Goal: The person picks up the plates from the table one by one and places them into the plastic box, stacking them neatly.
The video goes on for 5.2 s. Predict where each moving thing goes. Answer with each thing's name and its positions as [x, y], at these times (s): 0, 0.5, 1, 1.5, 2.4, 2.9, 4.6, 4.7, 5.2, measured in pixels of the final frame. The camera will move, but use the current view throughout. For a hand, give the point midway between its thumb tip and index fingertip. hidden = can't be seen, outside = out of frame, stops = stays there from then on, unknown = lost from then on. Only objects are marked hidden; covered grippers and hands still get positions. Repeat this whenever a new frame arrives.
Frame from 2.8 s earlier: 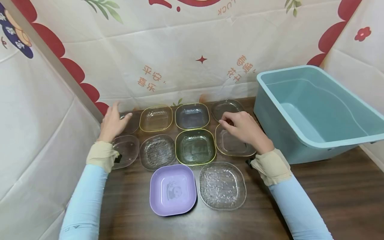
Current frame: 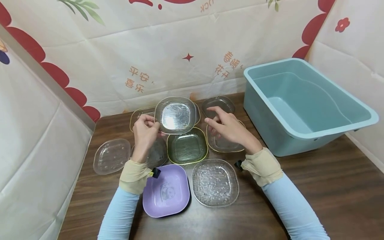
clear ribbed plate: [176, 115] [185, 115] [190, 116] [196, 119] [217, 99] [257, 87] [284, 105] [282, 107] [282, 111]
left hand: [163, 122] [172, 122] [179, 124] [182, 122] [182, 122] [189, 128] [196, 133] stops
right hand: [211, 116] [211, 111] [217, 111] [220, 111] [242, 94] [280, 82] [302, 92] [298, 95] [294, 101]

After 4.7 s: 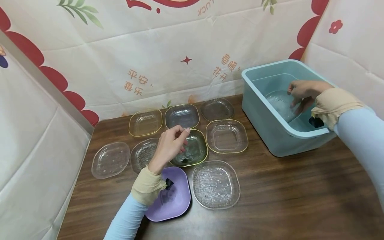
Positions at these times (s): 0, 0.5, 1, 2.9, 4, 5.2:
clear ribbed plate: [280, 107] [279, 110] [282, 119] stops
left hand: [195, 134] [195, 134] [194, 133] [194, 132] [193, 132] [181, 125]
right hand: [295, 95] [291, 101] [290, 110] unknown

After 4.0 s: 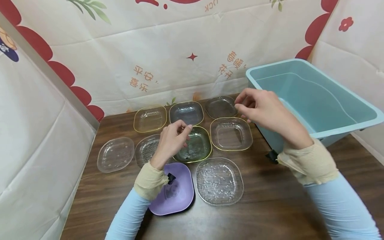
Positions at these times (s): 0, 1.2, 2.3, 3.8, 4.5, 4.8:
amber gold-rimmed plate: [150, 119] [150, 119] [150, 119] [154, 112] [175, 118] [187, 120]
left hand: [198, 130] [186, 122] [145, 121] [143, 118] [164, 121] [175, 121]
right hand: [242, 107] [228, 119] stops

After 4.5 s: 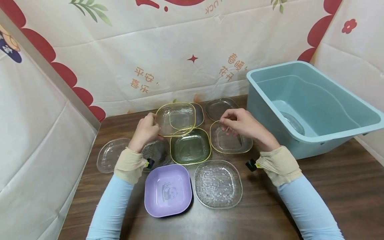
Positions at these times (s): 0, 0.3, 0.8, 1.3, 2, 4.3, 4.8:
amber gold-rimmed plate: [175, 119] [186, 121] [198, 125] [202, 123] [211, 118] hidden [292, 111]
left hand: [164, 122] [175, 123] [185, 122] [188, 121] [192, 116] [193, 122] [193, 122]
right hand: [226, 123] [226, 123] [223, 118] [225, 118] [234, 111] unknown

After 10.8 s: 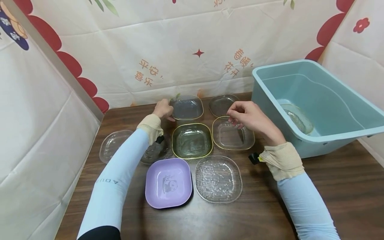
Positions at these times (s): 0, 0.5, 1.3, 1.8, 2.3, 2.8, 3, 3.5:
blue-grey gold-rimmed plate: [186, 107] [194, 107] [204, 121] [207, 120] [212, 116] [219, 110] [221, 106] [238, 88]
left hand: [177, 109] [183, 105] [190, 117] [193, 115] [191, 109] [192, 106] [192, 106] [194, 109]
right hand: [234, 114] [234, 113] [229, 111] [230, 114] [235, 108] [243, 102] [246, 97] [265, 79]

